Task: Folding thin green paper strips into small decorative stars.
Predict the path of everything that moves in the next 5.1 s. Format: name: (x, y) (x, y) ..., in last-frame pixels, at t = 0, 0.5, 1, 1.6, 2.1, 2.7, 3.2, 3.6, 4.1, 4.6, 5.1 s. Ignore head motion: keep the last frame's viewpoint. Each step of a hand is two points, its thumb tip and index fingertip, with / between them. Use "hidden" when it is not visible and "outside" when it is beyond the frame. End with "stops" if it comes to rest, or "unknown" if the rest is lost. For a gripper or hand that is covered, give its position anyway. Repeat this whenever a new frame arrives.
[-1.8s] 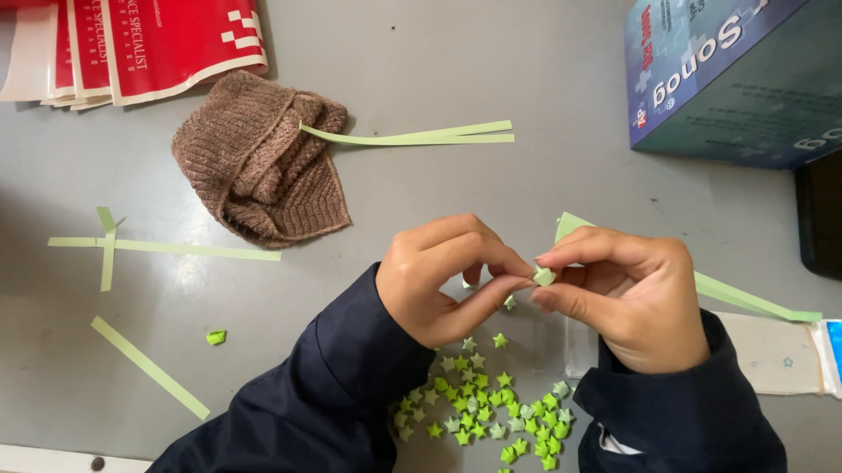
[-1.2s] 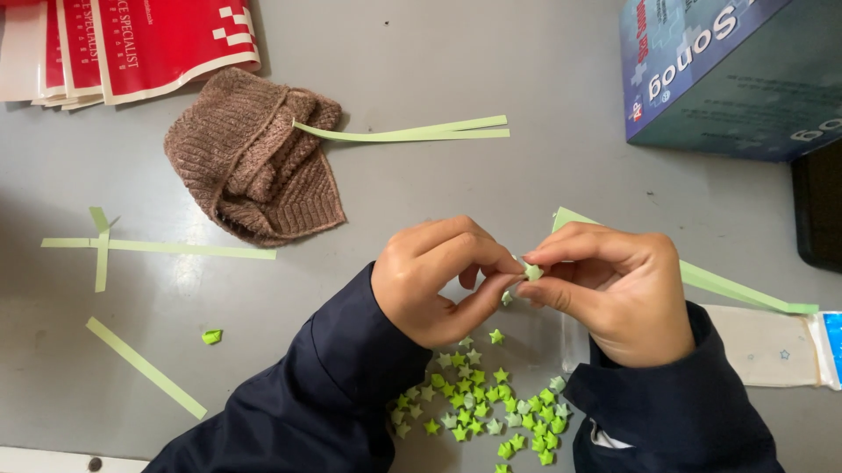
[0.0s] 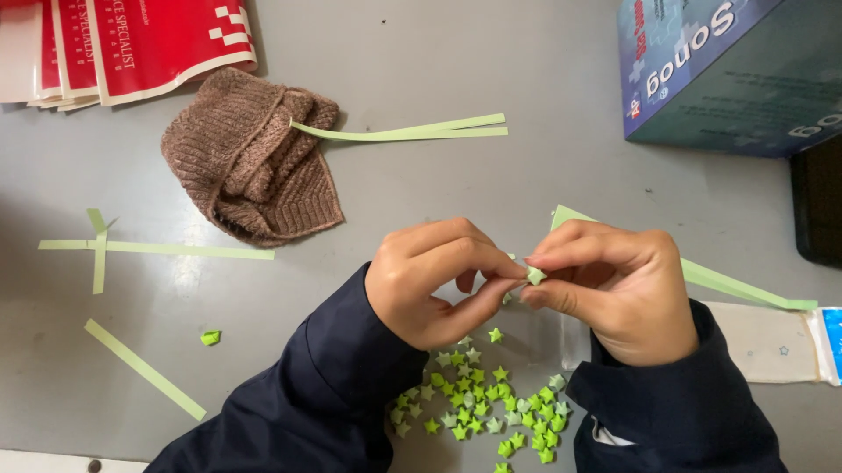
pale green paper star: (535, 275) (529, 272) (439, 167) stops
bundle of green paper strips: (685, 269) (685, 269) (669, 260) (652, 258) (635, 259) (607, 266) (627, 269) (644, 275) (691, 283) (619, 250) (609, 245)
single green paper strip: hidden hidden hidden hidden hidden hidden hidden hidden hidden (708, 245) (642, 261)
left hand: (515, 275)/(518, 275) (514, 269)/(514, 274) (483, 229)/(483, 228) (495, 243)/(498, 243) (504, 251)/(502, 243) (527, 251)/(518, 237) (634, 268)/(633, 239) (660, 284)/(661, 275) (662, 270)/(663, 275) (687, 227)/(682, 226) (666, 267)/(653, 241)
right hand: (522, 300)/(535, 271) (516, 294)/(530, 270) (598, 234)/(602, 229) (629, 262)/(634, 247) (603, 255)/(613, 244) (612, 261)/(626, 221) (722, 299)/(727, 262) (703, 303)/(707, 285) (709, 298)/(705, 281) (695, 297)/(703, 282) (676, 269)/(629, 266)

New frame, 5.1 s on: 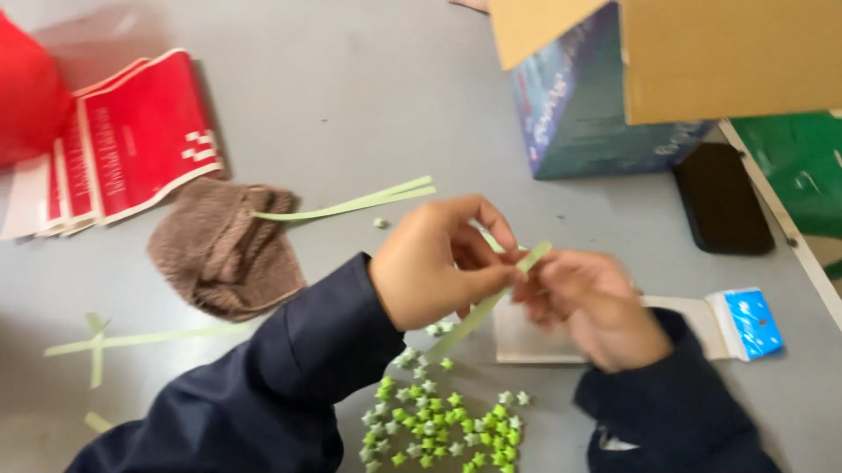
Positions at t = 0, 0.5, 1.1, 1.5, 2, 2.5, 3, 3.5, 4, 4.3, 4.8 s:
single green paper strip: (516, 273) (466, 291) (411, 265) (369, 262) (398, 256) (412, 282) (428, 271) (431, 282) stops
left hand: (517, 275)/(504, 256) (431, 293)/(452, 270) (400, 267)/(421, 256) (400, 267)/(425, 258) (400, 263)/(421, 278) (393, 286)/(397, 310) (410, 287)/(409, 275) (406, 286)/(409, 283) (404, 266)/(406, 268) (397, 262)/(399, 262) (406, 274)/(405, 278)
right hand: (550, 275)/(525, 279) (477, 242)/(468, 258) (445, 271)/(432, 264) (445, 268)/(435, 261) (446, 263)/(431, 260) (425, 290)/(417, 282) (424, 287)/(427, 281) (415, 293)/(423, 294) (419, 287)/(426, 285) (424, 287)/(432, 287) (432, 286)/(440, 283)

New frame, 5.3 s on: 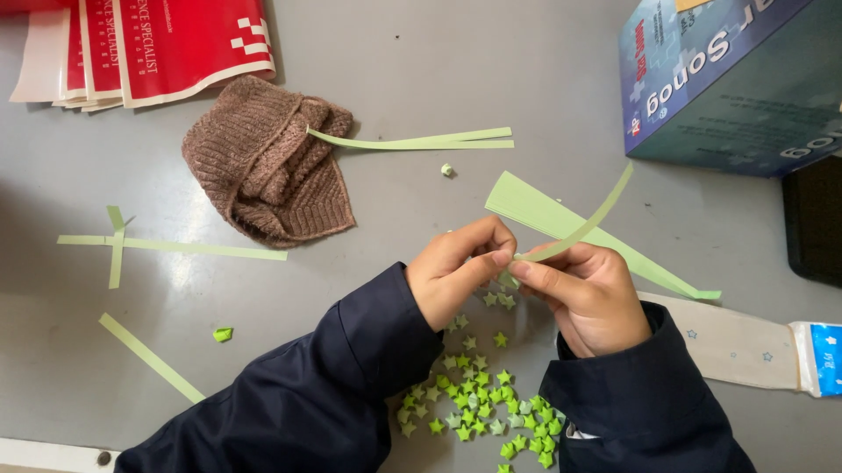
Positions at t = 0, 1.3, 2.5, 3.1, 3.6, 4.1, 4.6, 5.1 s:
single green paper strip: (533, 256) (517, 239) (518, 239) (514, 240) (520, 243) (536, 248) stops
left hand: (509, 253)/(509, 266) (506, 247)/(507, 260) (508, 250)/(502, 261) (509, 249)/(504, 251) (513, 247)/(505, 253) (517, 271)/(510, 271) stops
right hand: (515, 267)/(521, 259) (548, 247)/(539, 247) (522, 266)/(532, 272) (513, 272)/(520, 270) (532, 256)/(527, 255) (527, 250)/(536, 268) (524, 252)/(535, 253) (518, 257)/(535, 247)

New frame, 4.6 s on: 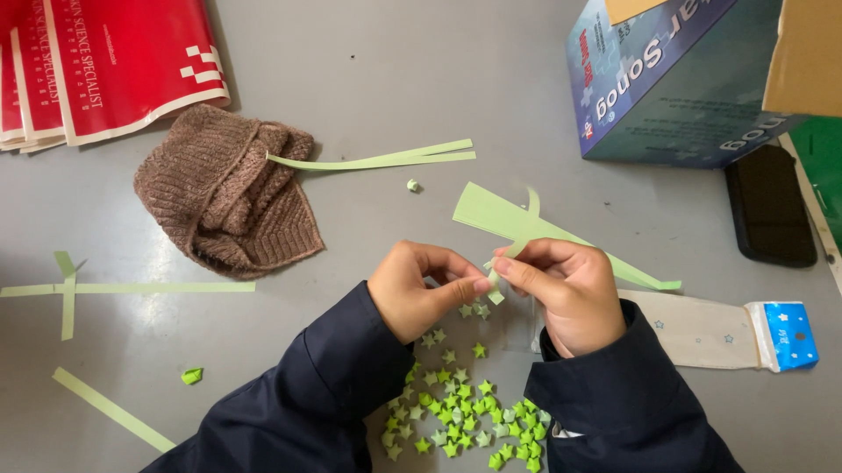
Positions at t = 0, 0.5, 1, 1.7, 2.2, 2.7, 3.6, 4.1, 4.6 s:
single green paper strip: (501, 263) (502, 260) (506, 258) (476, 244) (472, 245) (471, 246) stops
left hand: (489, 283)/(482, 282) (490, 283)/(484, 279) (493, 280)/(485, 275) (475, 251)/(472, 261) (472, 251)/(467, 264) (469, 246)/(465, 260) (466, 261)/(470, 246) (465, 250)/(463, 261) (466, 248)/(463, 260)
right hand: (493, 263)/(503, 262) (488, 268)/(503, 256) (491, 266)/(509, 256) (485, 273)/(482, 256) (480, 275)/(477, 265) (480, 276)/(478, 267) (487, 269)/(488, 258) (482, 274)/(477, 269) (483, 273)/(479, 270)

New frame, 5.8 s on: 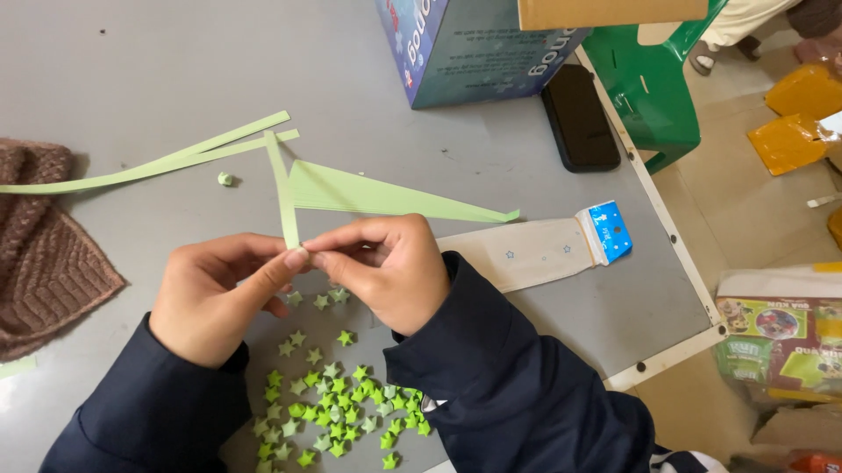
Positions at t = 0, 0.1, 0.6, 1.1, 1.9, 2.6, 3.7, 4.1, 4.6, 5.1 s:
single green paper strip: (292, 238) (292, 239) (289, 240) (302, 241) (302, 249) (302, 267) (303, 250) (296, 249) (299, 249) (306, 268)
left hand: (300, 258)/(308, 259) (299, 257)/(305, 260) (298, 245)/(305, 252) (303, 248)/(311, 251) (308, 274)/(309, 264) (317, 299)/(303, 282) (285, 255)/(297, 240) (278, 251)/(297, 248) (277, 240)/(286, 240) (294, 262)/(314, 253)
right hand: (311, 255)/(304, 249) (310, 255)/(305, 247) (316, 257)/(313, 236) (319, 265)/(320, 238) (316, 275)/(314, 248) (317, 291)/(321, 271) (315, 259)/(325, 249) (307, 259)/(314, 253) (316, 258)/(321, 239) (316, 270)/(321, 243)

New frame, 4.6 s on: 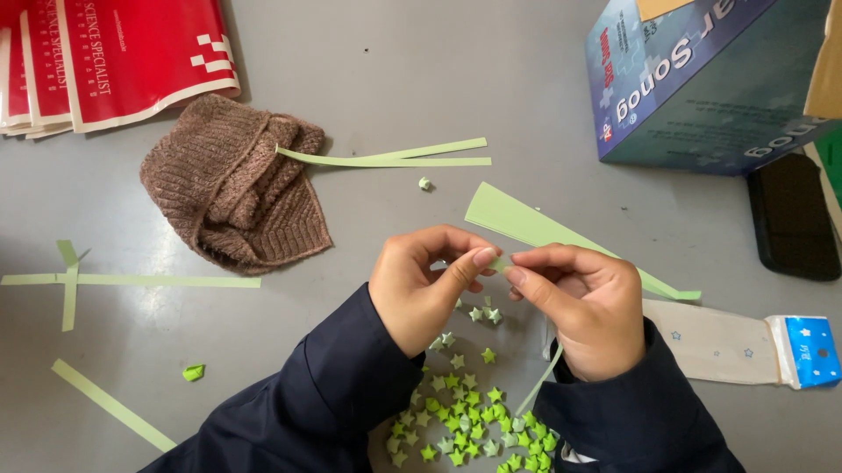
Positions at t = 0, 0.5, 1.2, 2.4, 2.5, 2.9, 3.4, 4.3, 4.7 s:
single green paper strip: (500, 264) (507, 282) (501, 267) (503, 275) (506, 275) (503, 265) (502, 264) (504, 267) (494, 263)
left hand: (492, 250)/(493, 253) (505, 274)/(516, 272) (494, 254)/(498, 260) (507, 267)/(514, 260) (511, 269)/(519, 259) (505, 260)/(510, 254) (504, 256)/(504, 250) (494, 279)/(501, 260) (491, 267)/(486, 250)

